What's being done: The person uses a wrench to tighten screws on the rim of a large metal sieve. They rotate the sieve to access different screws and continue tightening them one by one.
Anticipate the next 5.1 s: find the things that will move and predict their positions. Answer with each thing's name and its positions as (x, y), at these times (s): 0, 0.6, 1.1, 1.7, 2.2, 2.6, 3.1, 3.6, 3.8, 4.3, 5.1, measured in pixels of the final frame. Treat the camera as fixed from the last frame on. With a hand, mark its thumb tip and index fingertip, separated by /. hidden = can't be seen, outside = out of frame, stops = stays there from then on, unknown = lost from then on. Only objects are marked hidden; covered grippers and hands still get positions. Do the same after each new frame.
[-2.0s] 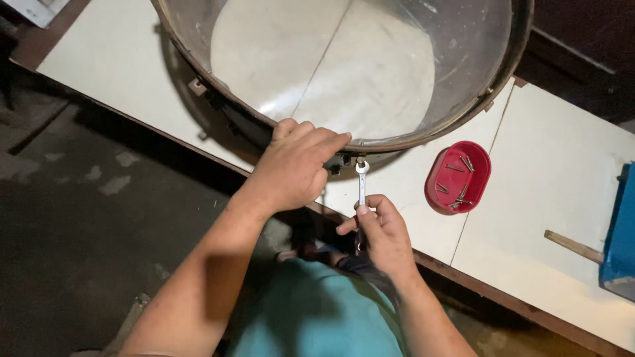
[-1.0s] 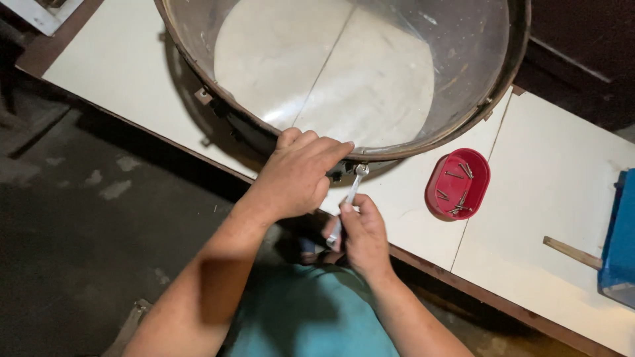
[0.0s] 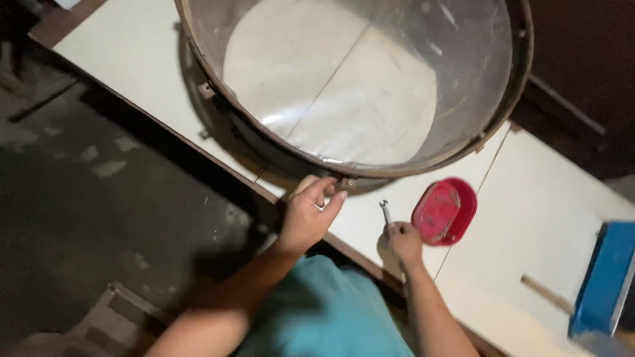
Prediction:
large round metal sieve with clear film: (349, 64) (349, 64) (349, 64) (338, 68) (317, 71) (307, 71) (305, 67) (314, 77) (318, 79) (327, 83) (333, 86)
left hand: (342, 194)/(336, 181) (346, 185)/(342, 183) (341, 179)/(338, 175) (342, 193)/(346, 165) (325, 179)/(334, 168) (318, 184)/(329, 171) (314, 187)/(326, 172) (307, 139)/(306, 149) (300, 138)/(295, 149) (301, 153)/(301, 153) (302, 162)/(309, 158)
right hand: (392, 225)/(391, 227) (394, 250)/(394, 255) (370, 228)/(364, 225) (332, 198)/(352, 188) (345, 176)/(350, 183) (341, 184)/(344, 188) (343, 178)/(351, 183) (342, 180)/(349, 183) (339, 179)/(348, 183) (341, 180)/(350, 187) (345, 188)/(350, 183)

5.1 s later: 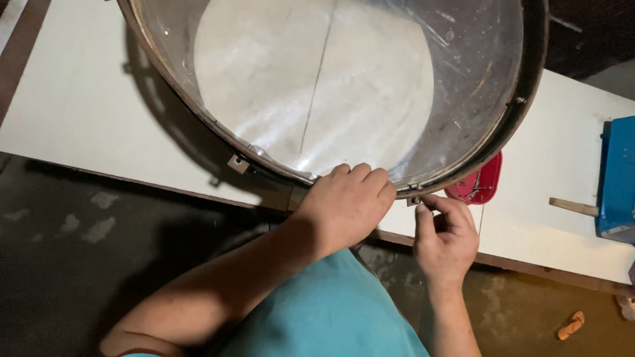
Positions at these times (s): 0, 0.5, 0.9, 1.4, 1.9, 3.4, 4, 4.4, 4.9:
large round metal sieve with clear film: (329, 77) (328, 76) (329, 69) (325, 69) (325, 69) (327, 68) (325, 66) (322, 67) (322, 57)
right hand: (419, 205)/(425, 199) (412, 197)/(423, 200) (410, 205)/(427, 203) (416, 206)/(425, 201) (418, 200)/(425, 202) (410, 207)/(430, 205) (411, 207)/(431, 208) (414, 202)/(422, 204) (418, 199)/(424, 214)

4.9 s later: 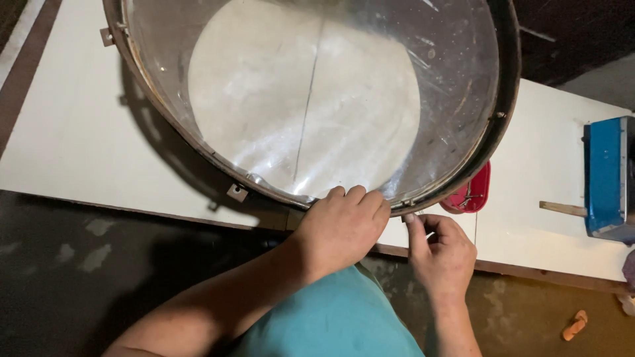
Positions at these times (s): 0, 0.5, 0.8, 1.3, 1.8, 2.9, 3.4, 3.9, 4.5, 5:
large round metal sieve with clear film: (312, 89) (313, 83) (316, 80) (318, 80) (326, 75) (322, 81) stops
left hand: (371, 213)/(374, 218) (371, 217)/(374, 216) (372, 217)/(374, 215) (373, 214)/(377, 212) (388, 205)/(390, 207) (377, 203)/(384, 210) (385, 201)/(380, 213) (384, 200)/(380, 212) (389, 198)/(378, 215) (392, 196)/(381, 210)
right hand: (411, 216)/(419, 229) (398, 224)/(420, 220) (409, 217)/(421, 229) (410, 219)/(417, 218) (411, 218)/(417, 224) (415, 217)/(422, 221) (417, 221)/(421, 214) (417, 217)/(421, 218) (418, 220)/(424, 215) (414, 217)/(421, 216)

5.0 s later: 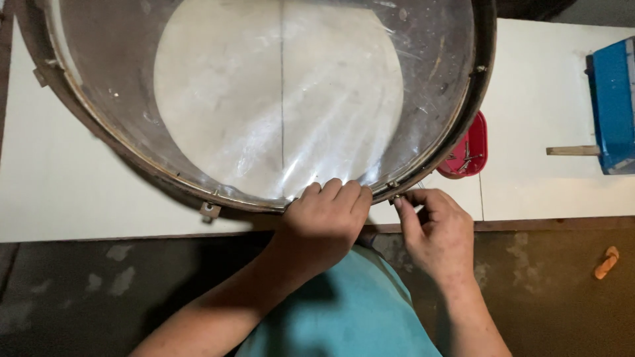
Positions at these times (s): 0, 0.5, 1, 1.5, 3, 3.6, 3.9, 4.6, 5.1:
large round metal sieve with clear film: (260, 85) (260, 82) (261, 84) (259, 87) (275, 69) (339, 44) (334, 52) (343, 54) (309, 39)
metal rim screw: (399, 198) (401, 197) (403, 197) (403, 198) (460, 176) hidden hidden hidden hidden
left hand: (359, 191)/(353, 206) (360, 187)/(352, 208) (358, 189)/(352, 206) (358, 191)/(348, 207) (352, 207)/(358, 213) (308, 195)/(240, 215) (319, 196)/(243, 212) (231, 215)/(126, 194) (128, 186)/(37, 104)
right hand: (399, 201)/(406, 199) (402, 198)/(411, 202) (395, 207)/(416, 189) (408, 203)/(408, 193) (461, 173)/(455, 175) (492, 21)/(494, 41) (480, 7)/(469, 16) (462, 92)/(466, 106) (417, 136)/(425, 144)

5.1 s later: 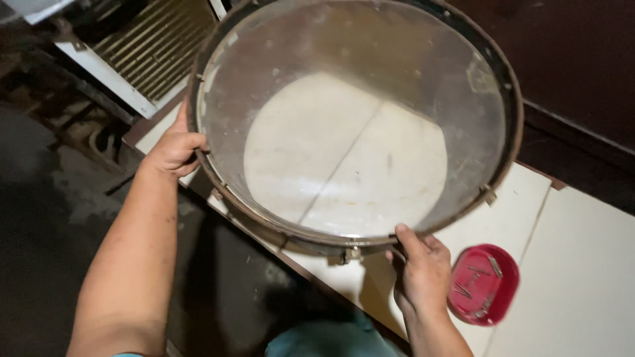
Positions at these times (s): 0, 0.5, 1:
large round metal sieve with clear film: (355, 119) (342, 115) (311, 117)
left hand: (207, 148)/(200, 87) (197, 111)/(192, 90) (301, 250)/(307, 213)
right hand: (402, 224)/(409, 236) (364, 243)/(370, 244) (392, 279)/(407, 280)

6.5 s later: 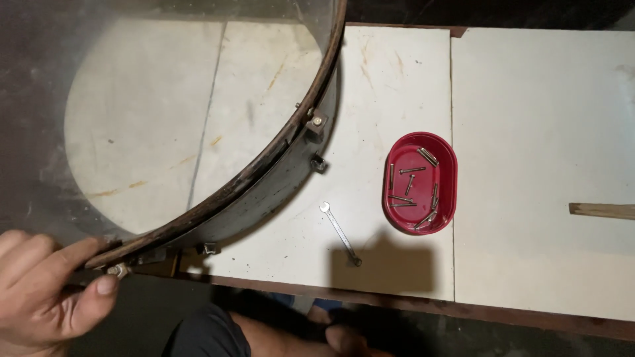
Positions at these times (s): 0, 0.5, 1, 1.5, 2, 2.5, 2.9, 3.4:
large round metal sieve with clear film: (159, 114) (140, 107) (89, 97) (5, 93) outside outside outside outside
small silver wrench: (340, 233) (340, 233) (340, 233) (338, 235) (220, 323) (105, 324) (63, 348) (64, 333)
left hand: (108, 283)/(101, 243) (90, 282)/(82, 241) (128, 254)/(125, 233) (102, 294)/(118, 262) (48, 277)/(109, 235) (69, 278)/(111, 240) (68, 285)/(104, 253) (54, 289)/(98, 250)

